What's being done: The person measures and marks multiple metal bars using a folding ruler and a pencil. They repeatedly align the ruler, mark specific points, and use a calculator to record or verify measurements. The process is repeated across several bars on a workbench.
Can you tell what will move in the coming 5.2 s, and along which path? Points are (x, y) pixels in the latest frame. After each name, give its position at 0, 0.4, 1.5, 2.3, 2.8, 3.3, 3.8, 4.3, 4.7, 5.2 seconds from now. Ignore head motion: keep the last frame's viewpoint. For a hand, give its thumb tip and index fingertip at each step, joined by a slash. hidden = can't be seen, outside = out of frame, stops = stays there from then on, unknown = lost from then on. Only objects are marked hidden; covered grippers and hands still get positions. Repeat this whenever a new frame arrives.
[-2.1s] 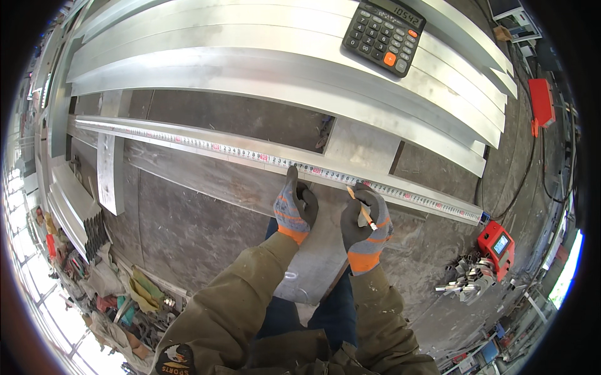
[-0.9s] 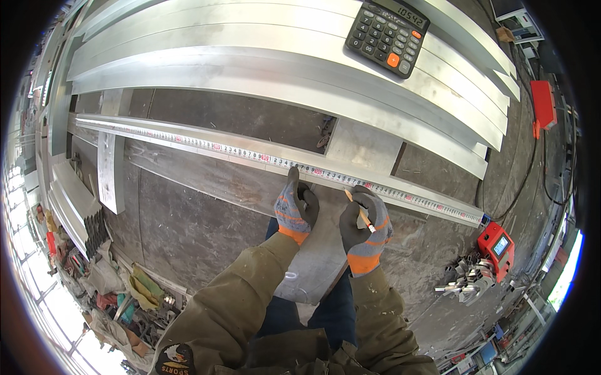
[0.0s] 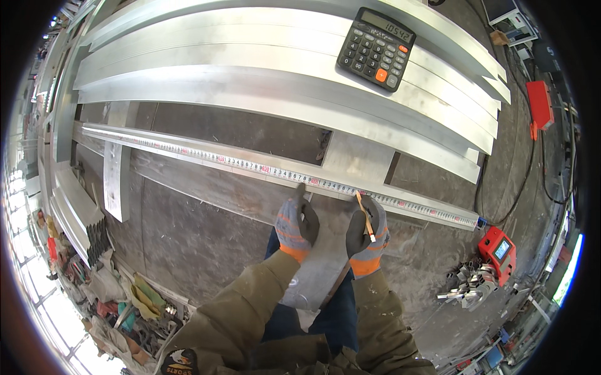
wooden pencil: (366, 217) (380, 214) (412, 84) (292, 250) (300, 254) (298, 249) stops
left hand: (306, 207)/(301, 184) (325, 216)/(324, 187) (319, 218)/(317, 190) (315, 214)/(314, 191) (321, 212)/(319, 187) (318, 210)/(316, 189) stops
right hand: (355, 214)/(364, 200) (368, 206)/(373, 189) (378, 91)/(404, 69) (279, 264)/(278, 247) (286, 259)/(282, 244) stops

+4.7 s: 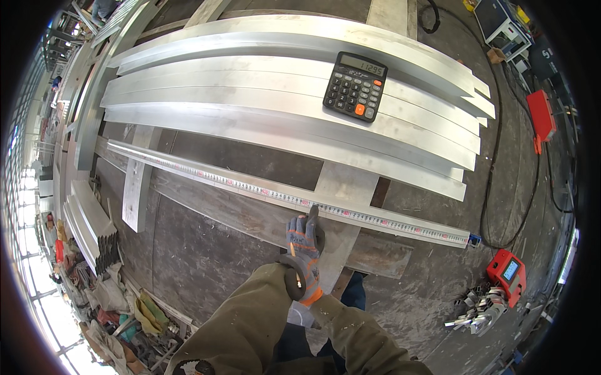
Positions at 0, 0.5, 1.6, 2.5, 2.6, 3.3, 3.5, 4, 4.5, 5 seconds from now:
wooden pencil: (296, 265) (295, 265) (295, 265) (295, 265) (295, 265) (295, 264) (302, 262) (369, 243) (377, 242) (376, 243)
right hand: (284, 271)/(281, 258) (283, 272)/(281, 259) (283, 273)/(279, 259) (282, 272)/(281, 259) (282, 272)/(281, 259) (284, 271)/(280, 259) (290, 267)/(286, 255) (365, 238)/(364, 230) (374, 237)/(374, 229) (370, 238)/(375, 231)

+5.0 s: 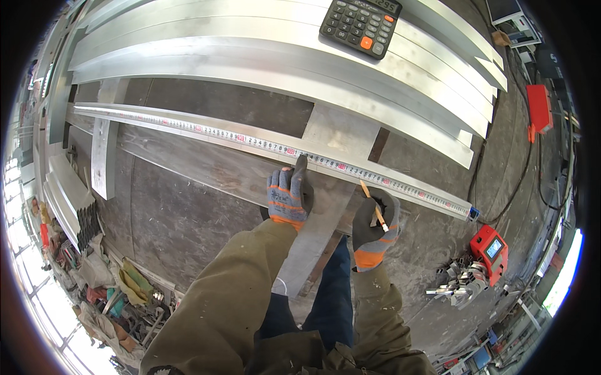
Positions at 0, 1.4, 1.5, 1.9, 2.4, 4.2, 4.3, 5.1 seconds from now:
wooden pencil: (375, 206) (368, 201) (368, 204) (368, 202) (391, 202) (382, 207) (381, 207) (383, 202)
left hand: (299, 189)/(301, 164) (297, 184)/(298, 160) (297, 184)/(298, 159) (297, 185)/(298, 160) (309, 195)/(315, 163) (317, 199)/(325, 165) (317, 198)/(325, 165) (322, 193)/(325, 165)
right hand: (367, 199)/(373, 192) (362, 192)/(364, 188) (362, 192)/(364, 188) (363, 191)/(364, 187) (384, 198)/(386, 182) (368, 208)/(376, 193) stops

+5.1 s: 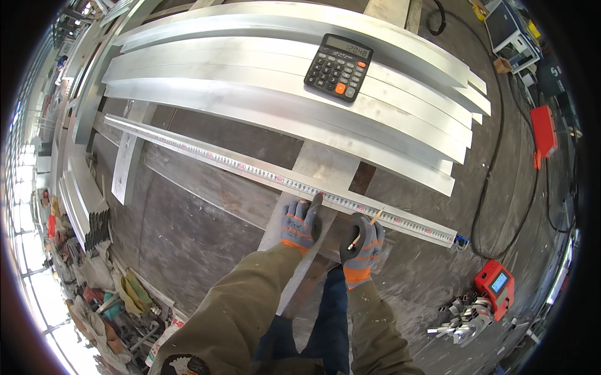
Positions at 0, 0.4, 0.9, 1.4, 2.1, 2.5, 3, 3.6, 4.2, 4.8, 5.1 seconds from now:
wooden pencil: (365, 230) (363, 232) (364, 234) (374, 255) (372, 233) (371, 235) (376, 240) (384, 235) (360, 116) (382, 97) (409, 162)
left hand: (313, 222)/(316, 196) (312, 225)/(315, 201) (310, 224)/(316, 195) (309, 221)/(313, 196) (310, 219)/(315, 194) (310, 218)/(315, 194) (310, 219)/(315, 194) (330, 232)/(345, 206) (337, 232)/(346, 210) stops
right hand: (353, 231)/(357, 217) (351, 231)/(356, 218) (354, 234)/(357, 220) (363, 244)/(370, 232) (365, 229)/(370, 223) (364, 231)/(369, 225) (368, 235)/(372, 223) (377, 234)/(383, 218) (355, 120)/(353, 98) (358, 104)/(374, 87) (396, 160)/(407, 144)

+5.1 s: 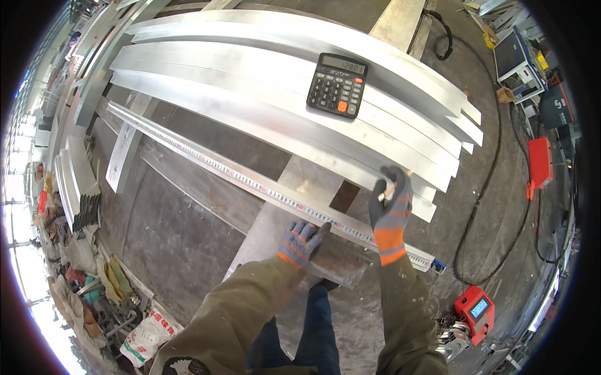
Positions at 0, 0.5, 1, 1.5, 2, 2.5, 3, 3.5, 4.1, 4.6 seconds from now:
wooden pencil: (391, 186) (377, 279) (374, 276) (374, 260) (373, 262) (372, 261) (373, 260) (385, 268) (378, 263) (381, 262)
left hand: (314, 243)/(326, 224) (309, 241)/(322, 222) (307, 240)/(324, 222) (305, 239)/(323, 220) (305, 239)/(324, 220) (305, 239)/(324, 221) (305, 239)/(323, 221) (306, 239)/(322, 220) (302, 234)/(314, 215) (320, 249)/(335, 226)
right hand: (378, 183)/(391, 169) (375, 274)/(374, 263) (371, 269)/(374, 263) (369, 254)/(373, 247) (370, 254)/(373, 250) (366, 254)/(370, 251) (365, 254)/(371, 250) (378, 261)/(385, 247) stops

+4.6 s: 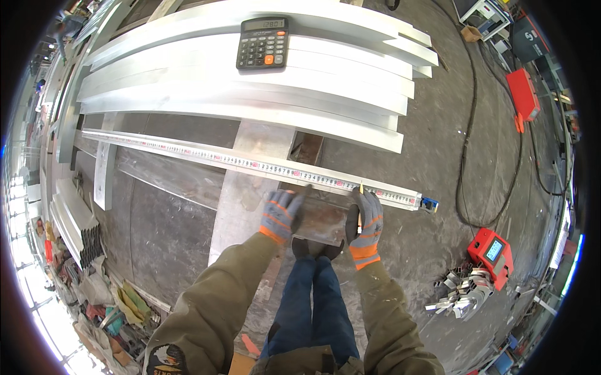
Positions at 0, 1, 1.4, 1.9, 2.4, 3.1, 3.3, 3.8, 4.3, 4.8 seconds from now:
wooden pencil: (361, 209) (395, 190) (384, 181) (328, 67) (309, 32) (310, 48) (364, 57) (378, 60) (394, 98) (368, 101)
black desk calculator: (263, 43) (263, 43) (263, 43) (263, 43) (272, 49) (270, 62) (317, 68) (335, 72) (328, 65) (328, 65)
left hand: (296, 211)/(303, 182) (316, 199)/(331, 183) (307, 199)/(318, 174) (304, 202)/(317, 181) (304, 207)/(319, 190) (304, 205)/(319, 186) (307, 201)/(322, 183) (302, 203)/(315, 185) (301, 206)/(308, 191) (302, 206)/(312, 185)
right hand: (354, 208)/(355, 193) (382, 202)/(388, 177) (370, 193)/(375, 170) (315, 67)/(316, 58) (308, 35)/(308, 31) (308, 50)/(308, 39) (363, 51)/(355, 45) (365, 57)/(370, 54) (381, 89)/(383, 83) (345, 103)/(362, 85)

